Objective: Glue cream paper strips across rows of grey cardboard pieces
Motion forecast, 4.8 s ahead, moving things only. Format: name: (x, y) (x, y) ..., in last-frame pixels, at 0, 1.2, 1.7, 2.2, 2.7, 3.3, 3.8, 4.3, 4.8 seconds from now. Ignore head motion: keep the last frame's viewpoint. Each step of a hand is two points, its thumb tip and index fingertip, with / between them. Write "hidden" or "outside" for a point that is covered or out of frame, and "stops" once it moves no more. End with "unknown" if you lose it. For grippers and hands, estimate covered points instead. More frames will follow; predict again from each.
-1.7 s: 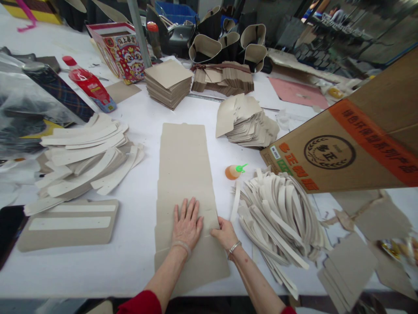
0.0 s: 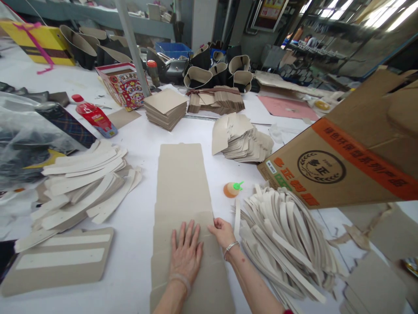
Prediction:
right hand: (207, 227)/(210, 227) (207, 234)/(203, 224) (202, 226)/(204, 223) (212, 210)/(209, 207) (207, 210)/(212, 206) (203, 205)/(206, 199) (203, 209)/(200, 203) stops

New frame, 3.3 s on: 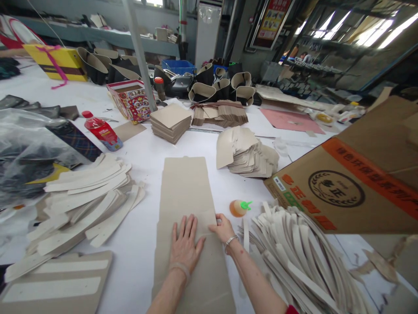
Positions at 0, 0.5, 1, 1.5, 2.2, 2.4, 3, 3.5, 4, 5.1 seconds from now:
row of overlapping grey cardboard pieces: (188, 232) (188, 231) (187, 231) (188, 231) (187, 227) (187, 224) (187, 224) (185, 225) (187, 225) (188, 215)
right hand: (209, 226)/(212, 219) (208, 230)/(205, 224) (205, 229)/(204, 221) (207, 228)/(205, 221) (210, 209)/(215, 206) (210, 210)/(214, 206) (206, 206)/(205, 203) (205, 208)/(203, 203) (210, 196)/(210, 199) (207, 189)/(208, 180)

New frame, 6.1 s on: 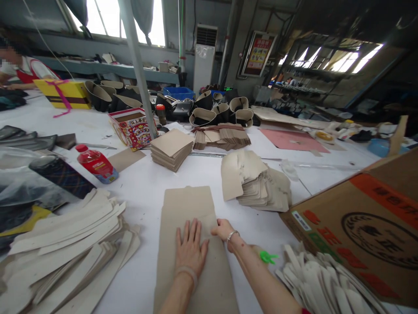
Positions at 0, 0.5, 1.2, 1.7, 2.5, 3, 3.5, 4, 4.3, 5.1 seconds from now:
row of overlapping grey cardboard pieces: (194, 277) (194, 276) (192, 280) (191, 282) (192, 283) (192, 287) (192, 286) (192, 289) (191, 290) outside
left hand: (206, 241)/(201, 223) (205, 241)/(201, 224) (203, 242)/(200, 224) (204, 242)/(200, 223) (205, 242)/(200, 224) (177, 246)/(175, 228) (178, 270)/(177, 247) (177, 280)/(174, 254) outside/(181, 313) outside
right hand: (213, 234)/(207, 228) (207, 232)/(206, 227) (206, 246)/(212, 229) (214, 241)/(212, 233) (215, 241)/(211, 236) (215, 257)/(221, 239) (189, 257)/(195, 235) outside outside/(194, 313) outside

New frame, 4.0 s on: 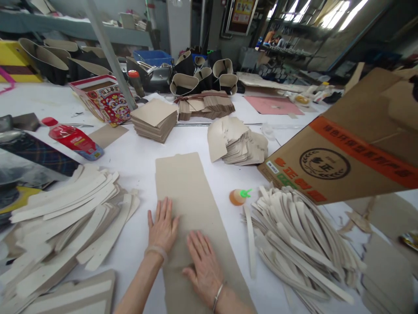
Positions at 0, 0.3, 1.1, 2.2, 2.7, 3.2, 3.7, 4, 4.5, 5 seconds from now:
amber glue bottle with green nozzle: (238, 197) (238, 197) (238, 197) (238, 197) (238, 191) (297, 277) outside outside outside outside
row of overlapping grey cardboard pieces: (189, 224) (189, 225) (193, 237) stops
left hand: (176, 219)/(171, 203) (182, 259)/(183, 237) outside unknown
right hand: (187, 266)/(188, 238) (190, 258)/(192, 234) outside/(247, 294) (239, 221)/(255, 203) (233, 197)/(239, 189) (318, 283)/(301, 261) outside outside outside outside

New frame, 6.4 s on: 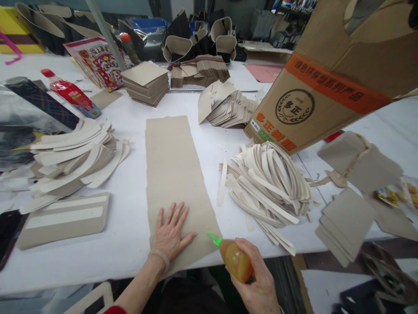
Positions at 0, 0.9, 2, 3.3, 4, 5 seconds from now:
amber glue bottle with green nozzle: (234, 259) (222, 222) (209, 197) (203, 159) (200, 151) (195, 135)
right hand: (235, 265)/(238, 245) (219, 229)/(226, 211) (205, 199)/(216, 187) (198, 160)/(210, 152) (196, 151)/(208, 146) (191, 134)/(202, 131)

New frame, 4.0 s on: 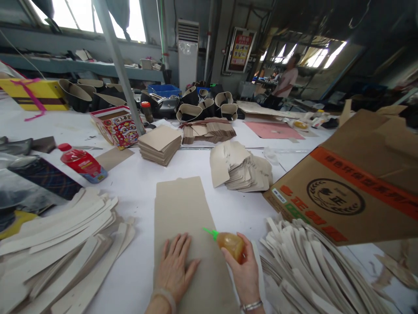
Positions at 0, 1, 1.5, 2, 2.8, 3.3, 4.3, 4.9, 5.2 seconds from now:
amber glue bottle with green nozzle: (230, 245) (220, 217) (211, 207) (210, 206) (205, 189) (204, 189) (181, 192) (174, 193) (175, 195)
left hand: (194, 261)/(191, 236) (192, 232)/(190, 215) (191, 223)/(187, 205) (191, 223)/(188, 205) (188, 204)/(184, 191) (188, 204)/(184, 190) (165, 213)/(162, 199) stops
right hand: (226, 249)/(237, 235) (216, 219)/(226, 210) (208, 210)/(216, 198) (207, 208)/(217, 199) (203, 192)/(210, 182) (202, 190)/(209, 184) (176, 194)/(188, 185) (170, 196)/(179, 184) (170, 198)/(179, 185)

